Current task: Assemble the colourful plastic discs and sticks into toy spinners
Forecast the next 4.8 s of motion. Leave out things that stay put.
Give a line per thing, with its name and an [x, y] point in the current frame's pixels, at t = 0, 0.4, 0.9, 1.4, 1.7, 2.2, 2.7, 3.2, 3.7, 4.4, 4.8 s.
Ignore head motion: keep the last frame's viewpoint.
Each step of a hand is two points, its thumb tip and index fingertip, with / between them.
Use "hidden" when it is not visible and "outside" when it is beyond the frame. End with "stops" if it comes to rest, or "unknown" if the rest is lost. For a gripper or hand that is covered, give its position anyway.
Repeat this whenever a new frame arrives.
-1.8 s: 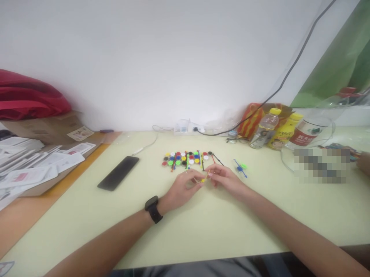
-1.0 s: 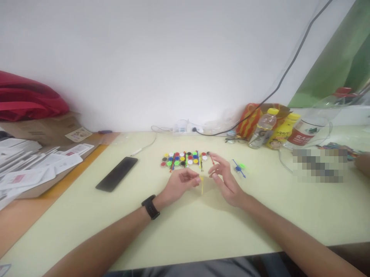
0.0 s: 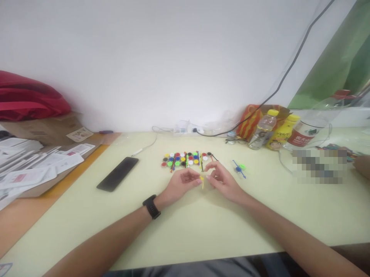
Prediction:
right hand: [207, 176]/[207, 171] [214, 169]/[209, 173] [206, 178]/[209, 176] [206, 178]/[208, 175] [207, 177]/[207, 174] [212, 166]/[211, 161] [212, 169]/[211, 163] [211, 183]/[210, 165] [208, 179]/[212, 159] [206, 175]/[209, 174] [205, 177]/[207, 175]

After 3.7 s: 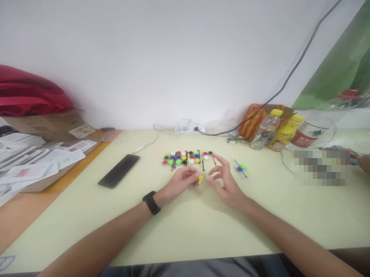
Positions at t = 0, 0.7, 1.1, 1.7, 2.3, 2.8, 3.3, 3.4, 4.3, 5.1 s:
right hand: [209, 178]/[214, 158] [207, 174]/[210, 173] [206, 175]/[208, 174] [209, 173]/[209, 167] [210, 171]/[210, 172] [207, 175]/[210, 174] [209, 174]/[210, 166] [212, 172]/[214, 161] [208, 175]/[210, 163] [205, 178]/[205, 175]

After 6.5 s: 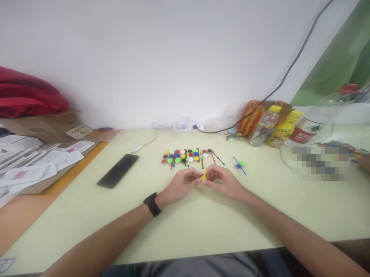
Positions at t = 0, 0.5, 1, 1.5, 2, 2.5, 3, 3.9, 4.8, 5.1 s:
yellow plastic spinner: [203, 178] [203, 179] [201, 180] [201, 184] [201, 182] [202, 184] [209, 180] [234, 168] stops
left hand: [204, 180]/[204, 179] [204, 181]/[202, 182] [204, 185]/[202, 181] [207, 189]/[199, 188] [206, 186]/[197, 186] [207, 191]/[198, 188] [209, 190]/[206, 179] [207, 187]/[204, 187] stops
right hand: [203, 182]/[206, 180] [205, 182]/[208, 181] [203, 182]/[206, 182] [202, 189]/[207, 185] [202, 191]/[206, 187] [204, 191]/[205, 190] [210, 184]/[212, 183] [237, 171]/[236, 172] stops

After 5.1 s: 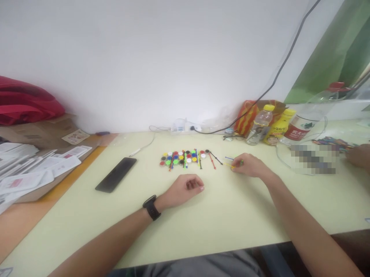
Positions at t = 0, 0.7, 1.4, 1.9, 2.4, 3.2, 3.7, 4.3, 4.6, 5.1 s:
yellow plastic spinner: [233, 167] [233, 167] [236, 160] stops
right hand: [235, 170]/[234, 170] [235, 170]/[234, 169] [239, 163]/[237, 162] [240, 165]/[237, 165] [240, 165]/[237, 165] [238, 163]/[237, 164] [229, 159]/[228, 156] [219, 169]/[216, 165] [218, 169]/[216, 167] [225, 164]/[216, 162]

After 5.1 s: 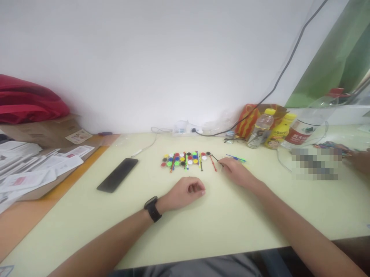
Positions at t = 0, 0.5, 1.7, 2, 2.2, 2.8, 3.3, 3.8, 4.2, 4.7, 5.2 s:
white plastic spinner: [204, 158] [204, 158] [204, 158] [204, 158] [204, 158] [203, 159] [203, 159] [204, 158] [204, 158] [204, 158] [207, 172]
left hand: [205, 193]/[204, 193] [206, 193]/[204, 194] [205, 194]/[204, 193] [205, 193]/[203, 193] [204, 193]/[203, 193] [205, 193]/[204, 193] [205, 193]/[204, 193] [205, 193]/[204, 193] [205, 193]/[204, 193] [206, 193]/[204, 193] [202, 189]/[201, 176]
right hand: [226, 166]/[217, 165] [225, 162]/[220, 163] [219, 167]/[213, 167] [218, 169]/[212, 167] [218, 167]/[213, 164] [218, 168]/[213, 166] [217, 169]/[212, 165] [217, 170]/[212, 165] [217, 169]/[212, 164] [217, 172]/[211, 167] [217, 169]/[224, 178]

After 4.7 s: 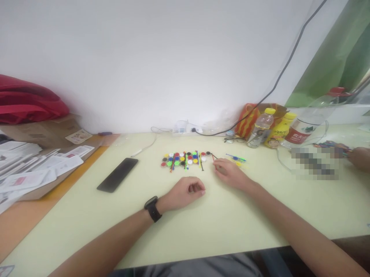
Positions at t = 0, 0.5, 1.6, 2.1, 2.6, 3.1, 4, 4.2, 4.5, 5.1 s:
white plastic spinner: [204, 158] [207, 172] [198, 182] [199, 182] [199, 185] [200, 181] [200, 176] stops
left hand: [206, 193]/[204, 193] [202, 189]/[202, 176] [204, 187]/[204, 185] [203, 187]/[207, 183] [202, 188]/[204, 189] [201, 180]/[200, 181] [200, 176]/[200, 171] [200, 177]/[202, 176] stops
right hand: [217, 171]/[212, 166] [217, 169]/[224, 177] [206, 185]/[206, 186] [208, 185]/[205, 187] [206, 188]/[205, 188] [207, 178]/[205, 178] [208, 175]/[208, 173] [203, 181]/[202, 177] [206, 178]/[204, 169] [208, 175]/[209, 164]

